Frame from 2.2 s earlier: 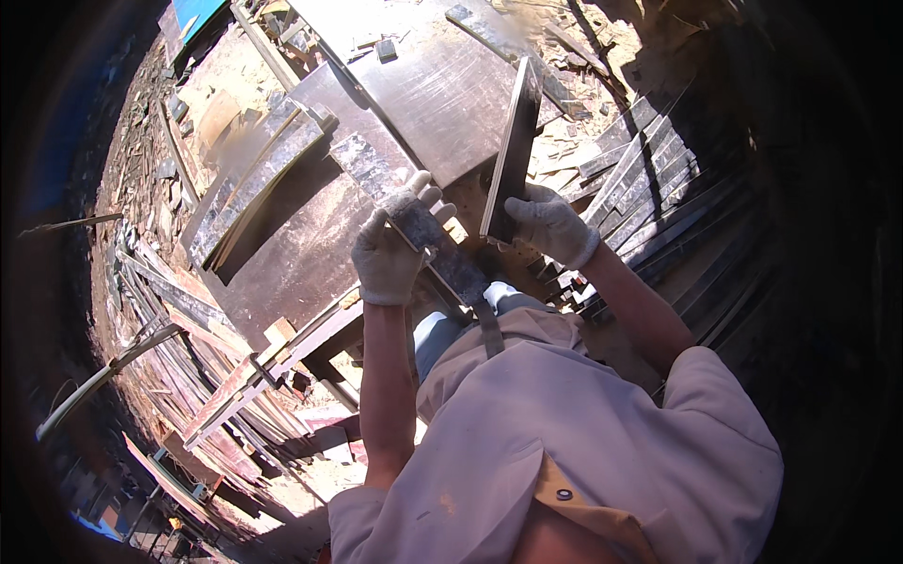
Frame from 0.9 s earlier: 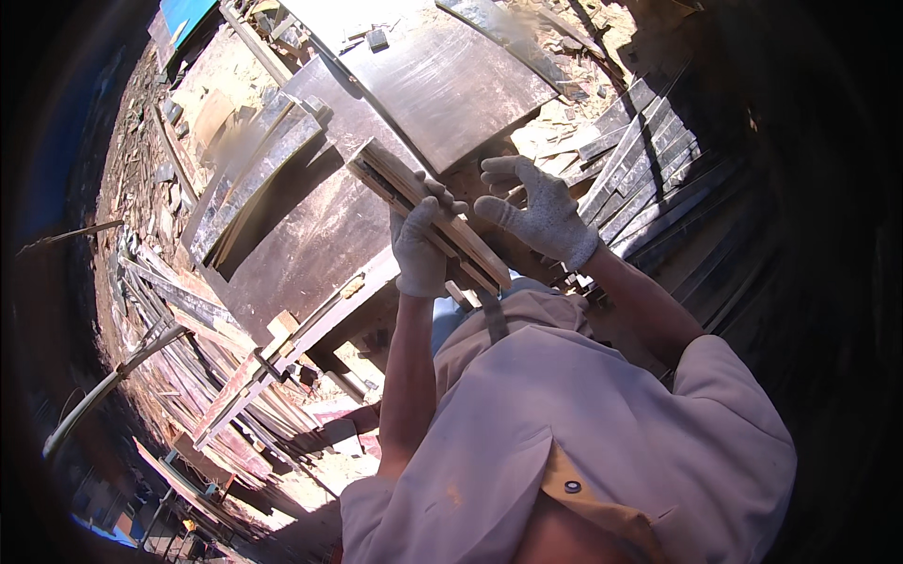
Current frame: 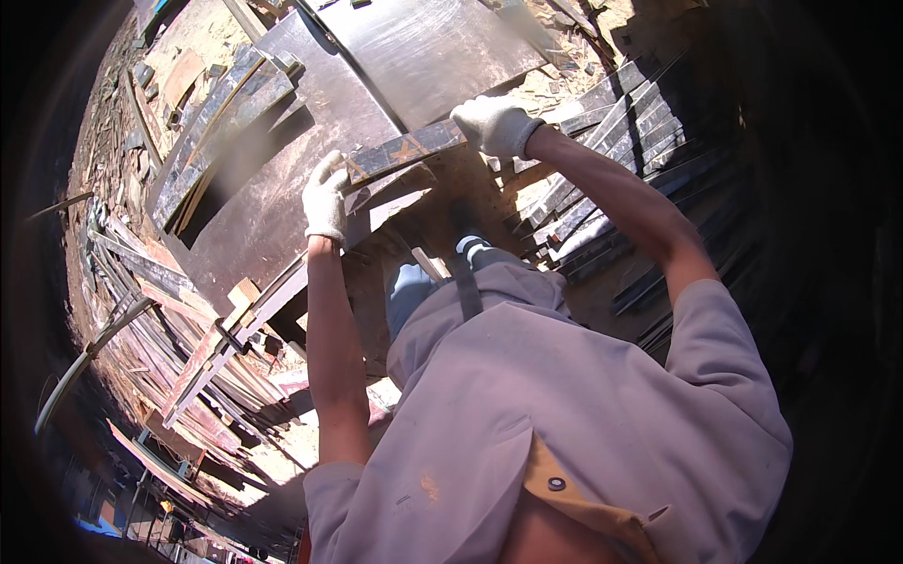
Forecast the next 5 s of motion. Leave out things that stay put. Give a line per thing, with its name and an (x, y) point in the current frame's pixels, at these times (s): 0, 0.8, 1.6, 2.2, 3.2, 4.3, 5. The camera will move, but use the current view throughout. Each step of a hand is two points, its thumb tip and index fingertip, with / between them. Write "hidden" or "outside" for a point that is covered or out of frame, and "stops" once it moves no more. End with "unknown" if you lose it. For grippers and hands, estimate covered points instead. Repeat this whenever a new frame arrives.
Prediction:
dark plywood strips with orange marks: (404, 149) (412, 164) (408, 144) (367, 148) (379, 152) (261, 202) (261, 202)
mottled grey plywood strip: hidden hidden hidden hidden hidden (431, 120) (427, 143)
sliding saw table with wooden fence: (275, 211) (274, 179) (311, 208) (311, 203) (253, 124) (253, 124) (299, 154)
left hand: (343, 172)/(336, 153) (383, 212)/(367, 172) (382, 205)/(364, 162) (376, 207)/(356, 157) (358, 171)/(352, 147) (400, 223)/(340, 173) (396, 218)/(369, 168)
right hand: (473, 139)/(467, 127) (467, 134)/(442, 119) (470, 124)/(443, 106) (481, 161)/(471, 134) (400, 150)/(399, 100) (521, 95)/(507, 76) (505, 114)/(483, 97)

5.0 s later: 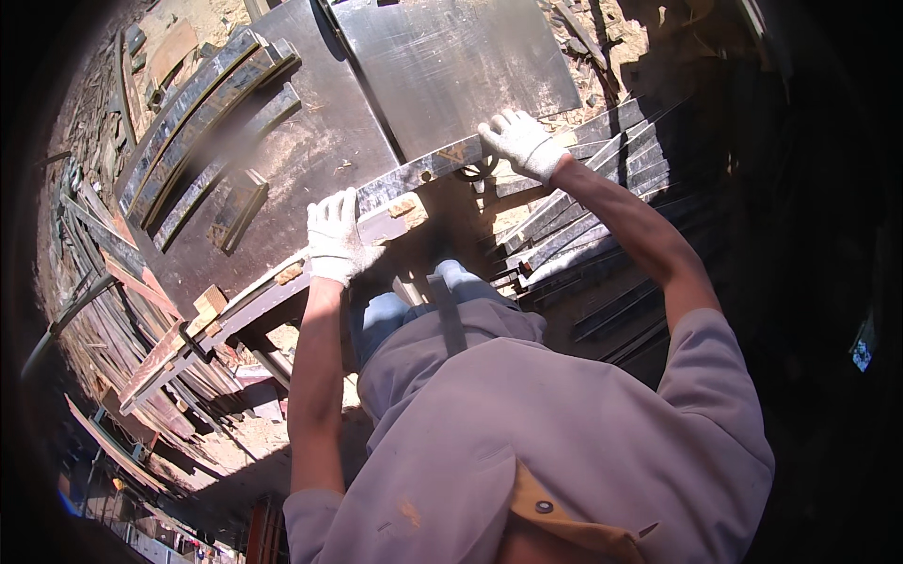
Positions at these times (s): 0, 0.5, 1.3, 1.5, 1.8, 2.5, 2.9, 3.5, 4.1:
mottled grey plywood strip: (420, 171) (393, 182) (373, 183) (312, 194) (255, 216) stops
short mottled grey plywood piece: hidden hidden (485, 178) (427, 147) (362, 195) (383, 189) (378, 174) (367, 176) (354, 171)
sliding saw table with wooden fence: (282, 176) (282, 195) (284, 168) (273, 168) (273, 168) (278, 174) (266, 166) (256, 170) (267, 176)
left hand: (375, 244)/(354, 188) (369, 230)/(348, 181) (358, 200)/(345, 184) (297, 210)/(285, 203) (381, 251)/(329, 185) (371, 245)/(351, 192) (361, 229)/(341, 178) (370, 201)/(345, 167) (347, 179)/(344, 183)
right hand: (506, 149)/(487, 127) (496, 137)/(488, 131) (492, 203)/(487, 197) (459, 168)/(447, 151) (385, 167)/(377, 167) (440, 178)/(443, 176) (491, 286)/(491, 281) (491, 305)/(492, 297) (412, 171)/(414, 166)

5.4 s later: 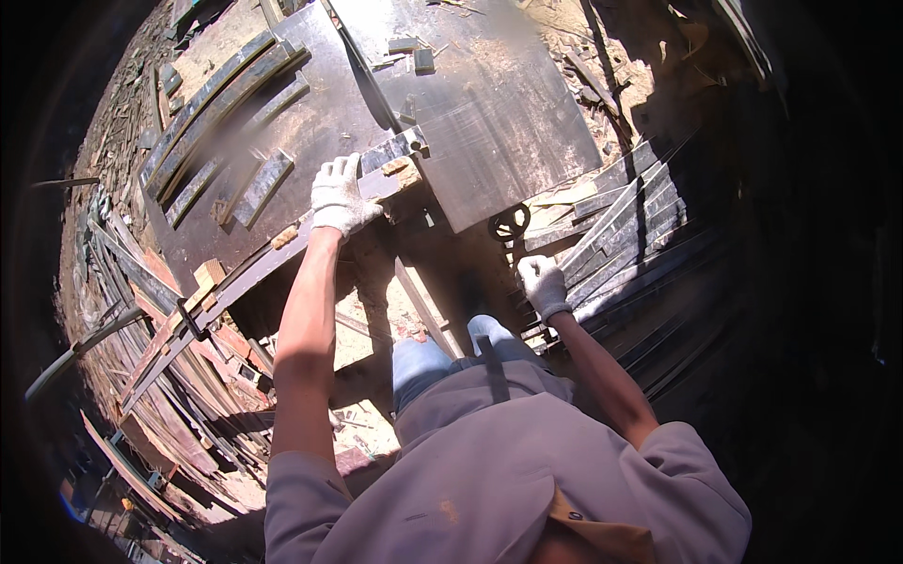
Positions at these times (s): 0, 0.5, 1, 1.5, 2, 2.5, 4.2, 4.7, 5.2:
dark plywood strips with orange marks: (237, 188) (237, 188) (237, 188) (258, 187) (260, 185) (549, 195) (742, 505) (758, 495) (766, 488)
short mottled grey plywood piece: (384, 152) (370, 156) (329, 169) (354, 144) (386, 115) hidden hidden hidden hidden
sliding saw table with wooden fence: (275, 158) (253, 155) (280, 151) (280, 151) (280, 151) (280, 151) hidden hidden hidden
left hand: (376, 206)/(357, 154) (387, 202)/(358, 148) (318, 182)/(315, 174) (272, 221)/(252, 196) (278, 216)/(267, 207) (479, 198)/(533, 211) (744, 491)/(742, 489) (755, 484)/(752, 484) (765, 478)/(761, 478)
right hand: (519, 264)/(520, 267) (526, 316)/(525, 318) (447, 184)/(447, 180) (304, 193)/(298, 188) (404, 147)/(402, 136) (457, 263)/(514, 229) (736, 493)/(730, 490) (754, 488)/(749, 488) (763, 483)/(758, 482)

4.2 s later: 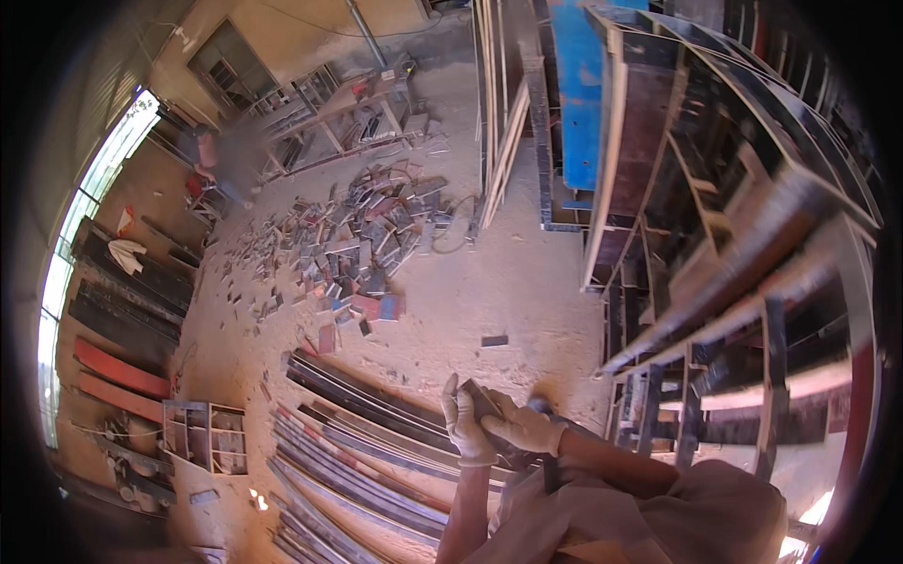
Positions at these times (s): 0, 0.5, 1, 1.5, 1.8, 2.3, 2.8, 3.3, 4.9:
dark plywood strips with orange marks: (483, 409) (407, 171) (387, 111) (370, 89) (382, 92) (371, 68) hidden hidden hidden
left hand: (458, 391)/(457, 375) (405, 184)/(412, 183) (383, 123)/(390, 125) (360, 109)/(364, 113) (346, 136)/(345, 143) (356, 154)/(357, 158) (373, 152)/(376, 157) (442, 170)/(453, 174) (612, 506)/(613, 506)
right hand: (484, 422)/(488, 387) (413, 193)/(423, 186) (389, 128)/(397, 130) (374, 102)/(373, 107) (385, 102)/(386, 107) (373, 75)/(376, 81) (378, 118)/(385, 119) (370, 150)/(371, 145) outside

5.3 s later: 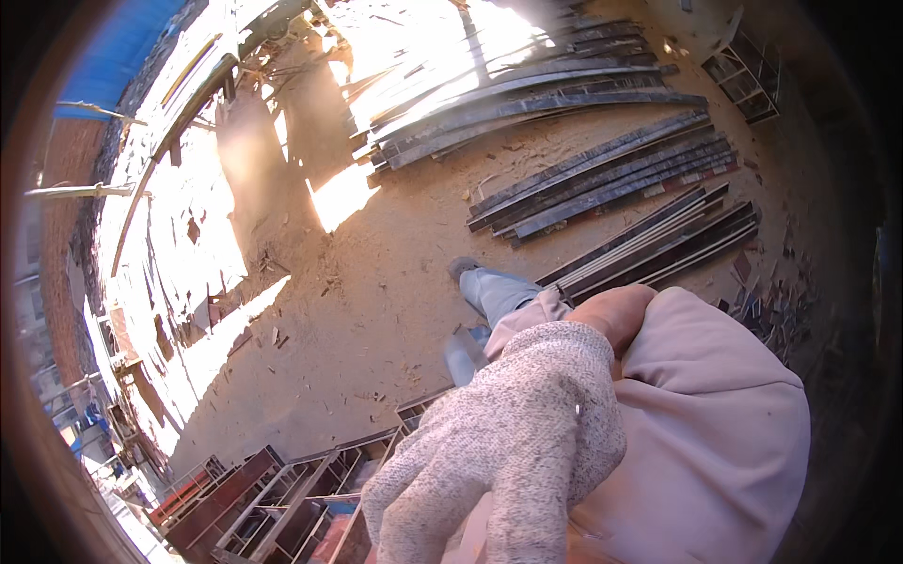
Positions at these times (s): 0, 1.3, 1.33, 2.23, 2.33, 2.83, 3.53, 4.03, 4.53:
bundle of long plywood strips: (593, 169) (521, 194) (523, 196) (560, 178) (559, 183) (539, 187) (463, 188) (397, 242) (354, 249)
left hand: (418, 392)/(417, 391) (476, 220)/(475, 190) (477, 224)/(476, 188) (482, 226)/(484, 220) (478, 226)/(483, 221) (472, 224)/(476, 240) (419, 218)/(420, 239) (343, 282)/(346, 301) (296, 320)/(298, 320)
right hand: outside (473, 232)/(486, 241) (474, 234)/(484, 243) (481, 223)/(499, 236) (481, 224)/(502, 238) (451, 237)/(476, 231) (431, 201)/(438, 210) (380, 250)/(395, 260) (322, 263)/(372, 290)

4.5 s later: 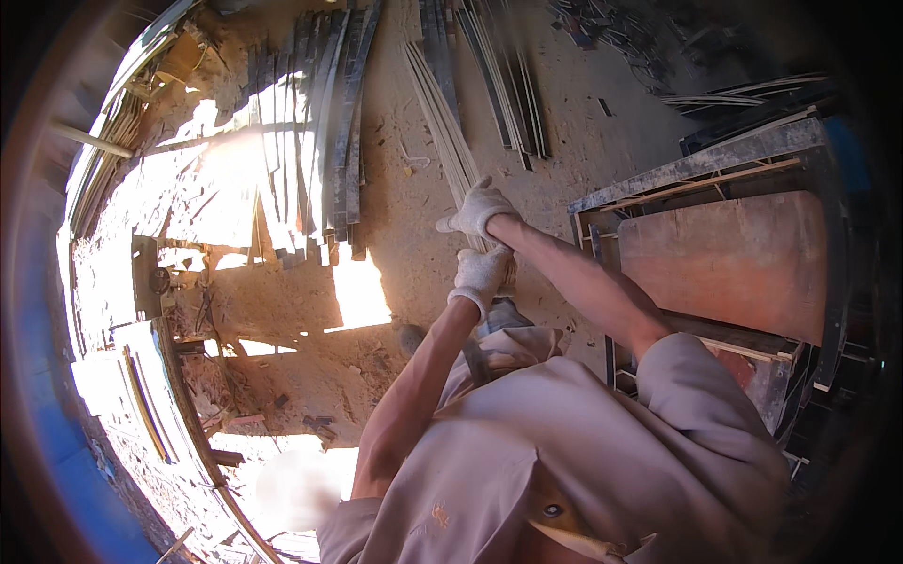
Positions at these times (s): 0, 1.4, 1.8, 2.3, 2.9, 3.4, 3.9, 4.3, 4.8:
bundle of long plywood strips: (454, 155) (226, 245) (190, 398) (159, 386) (171, 422) (164, 416) (167, 414) stops
sliding saw table with wooden fence: hidden (164, 405) (164, 405) (164, 405) (164, 405) (164, 405) (164, 405) (164, 405) (164, 384)
left hand: (509, 243)/(505, 259) (297, 252)/(297, 256) (186, 367)/(193, 365) (162, 404)/(164, 395) (180, 392)/(161, 397) stops
right hand: (447, 223)/(493, 177) (522, 294)/(501, 262) (329, 226)/(294, 182) (136, 237)/(115, 247) (160, 365)/(154, 368) (144, 331)/(135, 311) (155, 336)/(150, 319) (167, 361)/(159, 365) (168, 368)/(159, 363)

